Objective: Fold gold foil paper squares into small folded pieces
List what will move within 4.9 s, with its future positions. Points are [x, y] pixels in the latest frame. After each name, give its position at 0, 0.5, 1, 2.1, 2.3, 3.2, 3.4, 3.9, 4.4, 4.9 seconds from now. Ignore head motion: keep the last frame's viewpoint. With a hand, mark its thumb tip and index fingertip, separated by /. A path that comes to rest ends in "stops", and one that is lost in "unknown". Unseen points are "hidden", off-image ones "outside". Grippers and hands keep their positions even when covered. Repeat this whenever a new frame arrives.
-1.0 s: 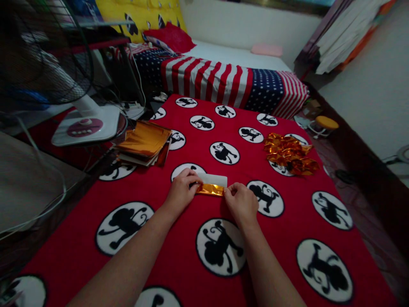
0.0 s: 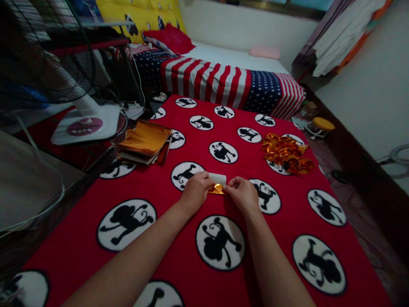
left hand: [210, 185]/[217, 188] [211, 186]/[217, 188] [206, 188]/[210, 189] [200, 190]/[211, 188] [194, 192]/[212, 188] [201, 187]/[207, 180] [203, 182]/[205, 178] [203, 180]/[203, 178] [204, 183]/[205, 175] [204, 183]/[204, 170]
right hand: [227, 187]/[229, 190] [220, 185]/[227, 190] [227, 188]/[224, 187] [227, 195]/[224, 189] [230, 196]/[225, 190] [227, 183]/[226, 184] [226, 181]/[225, 184] [226, 183]/[226, 186] stops

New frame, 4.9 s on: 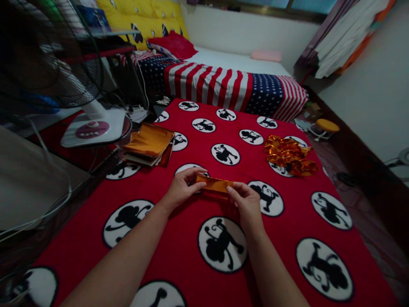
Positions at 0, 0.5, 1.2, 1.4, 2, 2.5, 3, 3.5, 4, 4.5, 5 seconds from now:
left hand: [207, 185]/[206, 172] [204, 176]/[204, 172] [207, 184]/[205, 169] [206, 184]/[205, 170] [195, 181]/[203, 185] [206, 191]/[208, 192] [205, 189]/[207, 192] [206, 190]/[208, 190] [201, 190]/[200, 188] [203, 192]/[199, 188] [201, 189]/[199, 188]
right hand: [228, 187]/[229, 187] [227, 188]/[226, 185] [228, 188]/[230, 189] [227, 188]/[229, 190] [230, 194]/[222, 198] [230, 198]/[222, 200] [173, 220]/[201, 188] [192, 226]/[217, 196] [197, 224]/[217, 196] [203, 222]/[220, 197] [181, 221]/[204, 190]

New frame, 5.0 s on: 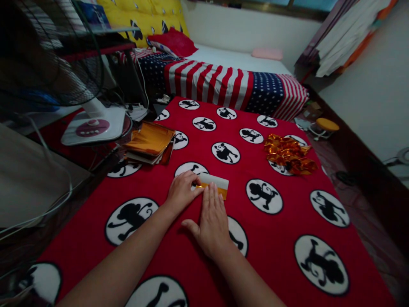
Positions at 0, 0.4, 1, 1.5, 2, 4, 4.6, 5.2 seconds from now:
left hand: [201, 188]/[199, 187] [203, 189]/[199, 186] [196, 183]/[201, 184] [210, 191]/[218, 192] [210, 192]/[218, 192] unknown
right hand: [181, 219]/[204, 189] [201, 217]/[227, 190] [201, 218]/[220, 191] [204, 217]/[219, 191] unknown

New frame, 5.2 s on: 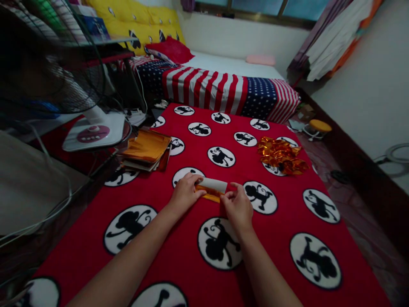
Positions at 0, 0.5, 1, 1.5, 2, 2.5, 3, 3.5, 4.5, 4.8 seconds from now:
gold foil paper with white backing: [211, 189] [224, 184] [223, 187] [223, 185] [225, 184] [222, 184] [219, 195] stops
left hand: [205, 192]/[204, 181] [216, 187]/[217, 186] [218, 188]/[219, 183] [217, 187]/[218, 182] [217, 189]/[215, 173] [217, 181]/[214, 183] [217, 184]/[216, 181] [217, 186]/[217, 184] [206, 207]/[215, 204] [207, 208]/[217, 201]
right hand: [225, 195]/[231, 184] [217, 195]/[226, 178] [216, 209]/[235, 189] [214, 202]/[226, 183] [231, 191]/[240, 177] [226, 188]/[228, 185] [224, 192]/[224, 189] [228, 191]/[230, 182] [221, 214]/[218, 208] [221, 213]/[218, 207]

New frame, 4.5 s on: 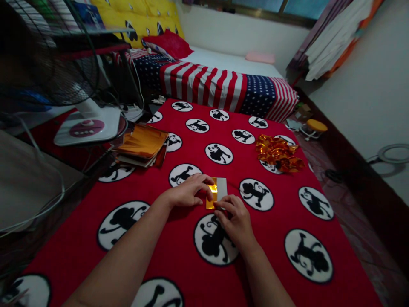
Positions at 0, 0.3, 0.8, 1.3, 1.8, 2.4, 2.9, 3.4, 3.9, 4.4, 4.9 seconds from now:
left hand: [202, 203]/[212, 201] [203, 205]/[214, 198] [207, 203]/[218, 198] [206, 204]/[218, 200] [209, 203]/[213, 204] [213, 200]/[211, 202] stops
right hand: [217, 210]/[214, 205] [218, 210]/[215, 204] [218, 210]/[215, 202] [218, 210]/[215, 203] [219, 211]/[217, 211] [223, 216]/[216, 212] [222, 216]/[216, 212] [226, 216]/[217, 209] [224, 216]/[217, 211] stops

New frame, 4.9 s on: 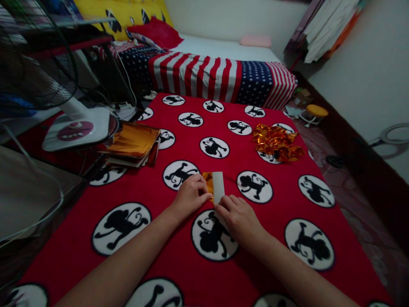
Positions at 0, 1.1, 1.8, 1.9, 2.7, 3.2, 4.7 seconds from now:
left hand: [211, 194]/[208, 197] [211, 193]/[207, 196] [207, 191]/[206, 190] [207, 191]/[206, 190] [207, 191]/[206, 191] [208, 191]/[206, 191] [204, 188]/[207, 190]
right hand: [223, 215]/[215, 208] [218, 217]/[213, 213] [215, 215]/[212, 217] [216, 215]/[211, 214] [212, 212]/[209, 193] [217, 201]/[218, 198] [224, 194]/[217, 191]

